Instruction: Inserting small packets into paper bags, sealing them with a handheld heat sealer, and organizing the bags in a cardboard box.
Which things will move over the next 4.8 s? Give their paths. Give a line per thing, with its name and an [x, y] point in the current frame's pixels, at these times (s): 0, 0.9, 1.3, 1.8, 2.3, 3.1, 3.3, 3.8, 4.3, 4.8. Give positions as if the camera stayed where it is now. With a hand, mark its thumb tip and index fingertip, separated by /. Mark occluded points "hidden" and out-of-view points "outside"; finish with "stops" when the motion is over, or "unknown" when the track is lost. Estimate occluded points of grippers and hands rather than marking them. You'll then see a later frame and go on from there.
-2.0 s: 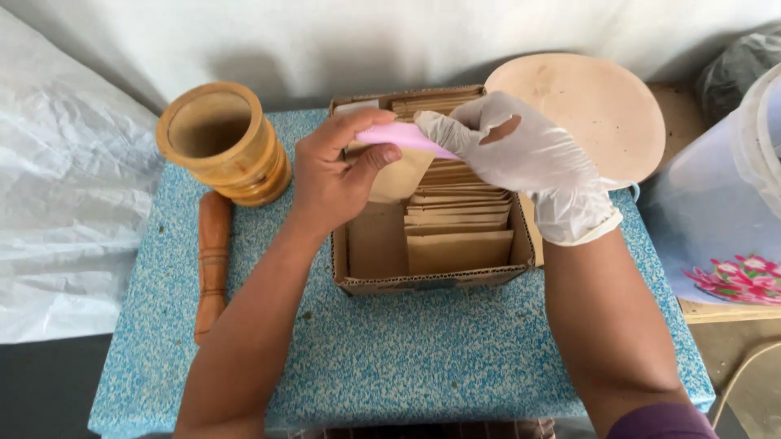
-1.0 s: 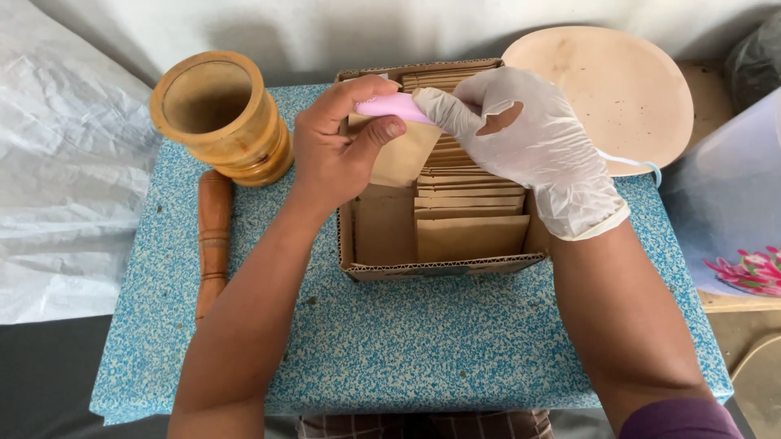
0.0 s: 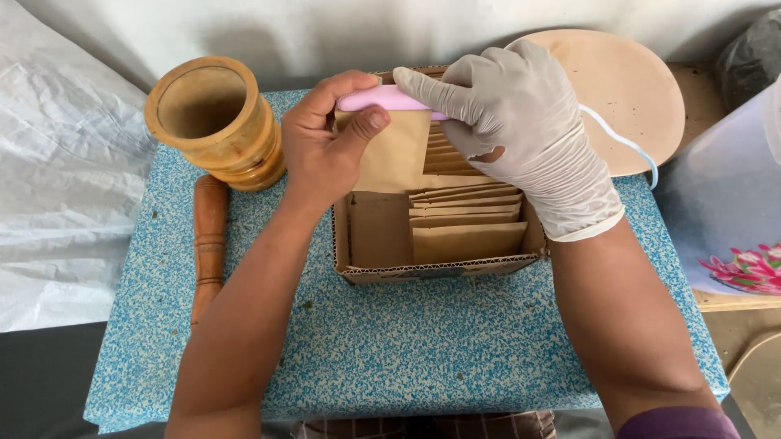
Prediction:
pink handheld heat sealer: [415, 100] [411, 97] [409, 98] [411, 99] [435, 83] [507, 78] [503, 90] [520, 113] [619, 140] [624, 174]
small brown paper bag: [390, 151] [385, 144] [385, 148] [388, 147] [399, 146] [441, 163] [451, 184] stops
left hand: [384, 113]/[370, 81] [380, 110]/[363, 79] [381, 110]/[363, 78] [385, 112]/[368, 80] [403, 120]/[356, 33] [443, 131]/[394, 74] [422, 115]/[396, 80] [467, 120]/[473, 60] [558, 149]/[598, 77] [589, 178]/[620, 131]
right hand: [453, 105]/[401, 71] [456, 92]/[397, 72] [464, 97]/[397, 70] [464, 97]/[399, 74] [486, 93]/[426, 56] [514, 98]/[520, 45] [513, 109]/[506, 61] [541, 134]/[519, 84] [620, 172]/[635, 99] [629, 196]/[643, 165]

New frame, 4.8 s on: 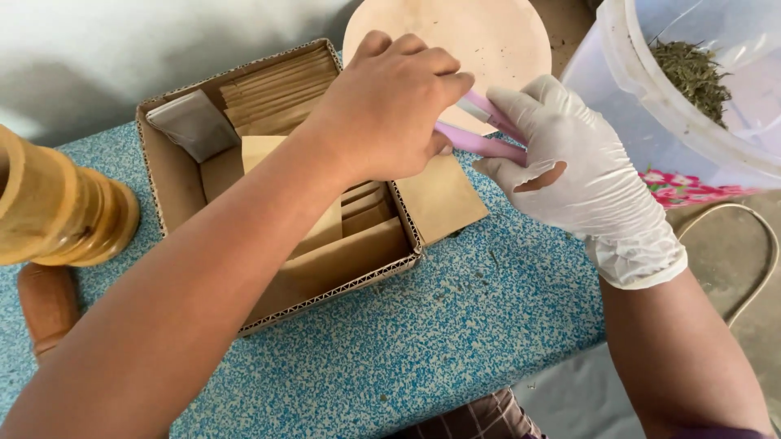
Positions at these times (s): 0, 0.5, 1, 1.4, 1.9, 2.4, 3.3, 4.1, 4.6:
pink handheld heat sealer: [482, 132] [465, 174] [457, 183] [463, 179] [441, 199] stops
small brown paper bag: [299, 201] [299, 201] [299, 201] [299, 201] [299, 201] [299, 201] [252, 165] [284, 185] [284, 188]
left hand: [448, 146]/[464, 85] [440, 175]/[417, 154] [442, 159]/[440, 114] [439, 168]/[442, 141] [365, 134]/[365, 89] [240, 181]/[203, 116] [226, 201]/[218, 171] [250, 201]/[237, 190] [247, 199]/[235, 185]
right hand: [489, 158]/[494, 120] [470, 197]/[477, 160] [455, 169]/[450, 118] [457, 184]/[443, 134] [401, 150]/[408, 122] [281, 171]/[247, 117] [266, 130]/[203, 76] [323, 156]/[316, 158] [322, 159]/[325, 169]

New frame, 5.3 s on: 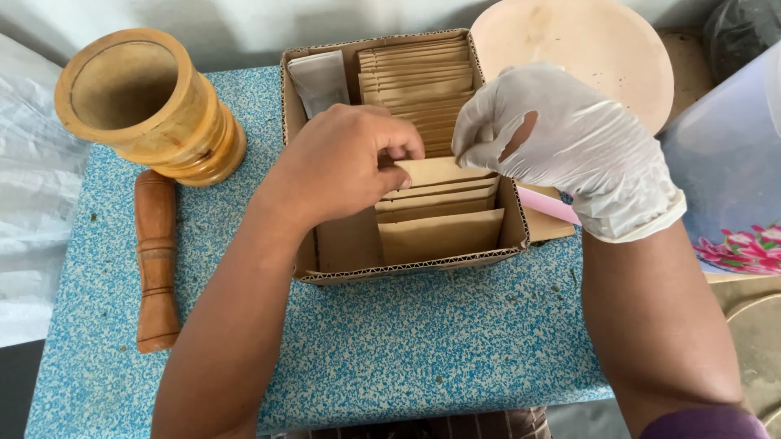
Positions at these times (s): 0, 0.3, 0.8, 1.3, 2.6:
left hand: [411, 179]/[415, 167] [398, 184]/[392, 155] [396, 245]/[397, 136] [398, 209]/[366, 147] [367, 94]/[352, 72]
right hand: [476, 156]/[467, 166] [497, 164]/[473, 184] [473, 197]/[460, 153] [445, 257]/[402, 112] [406, 200]/[389, 97]

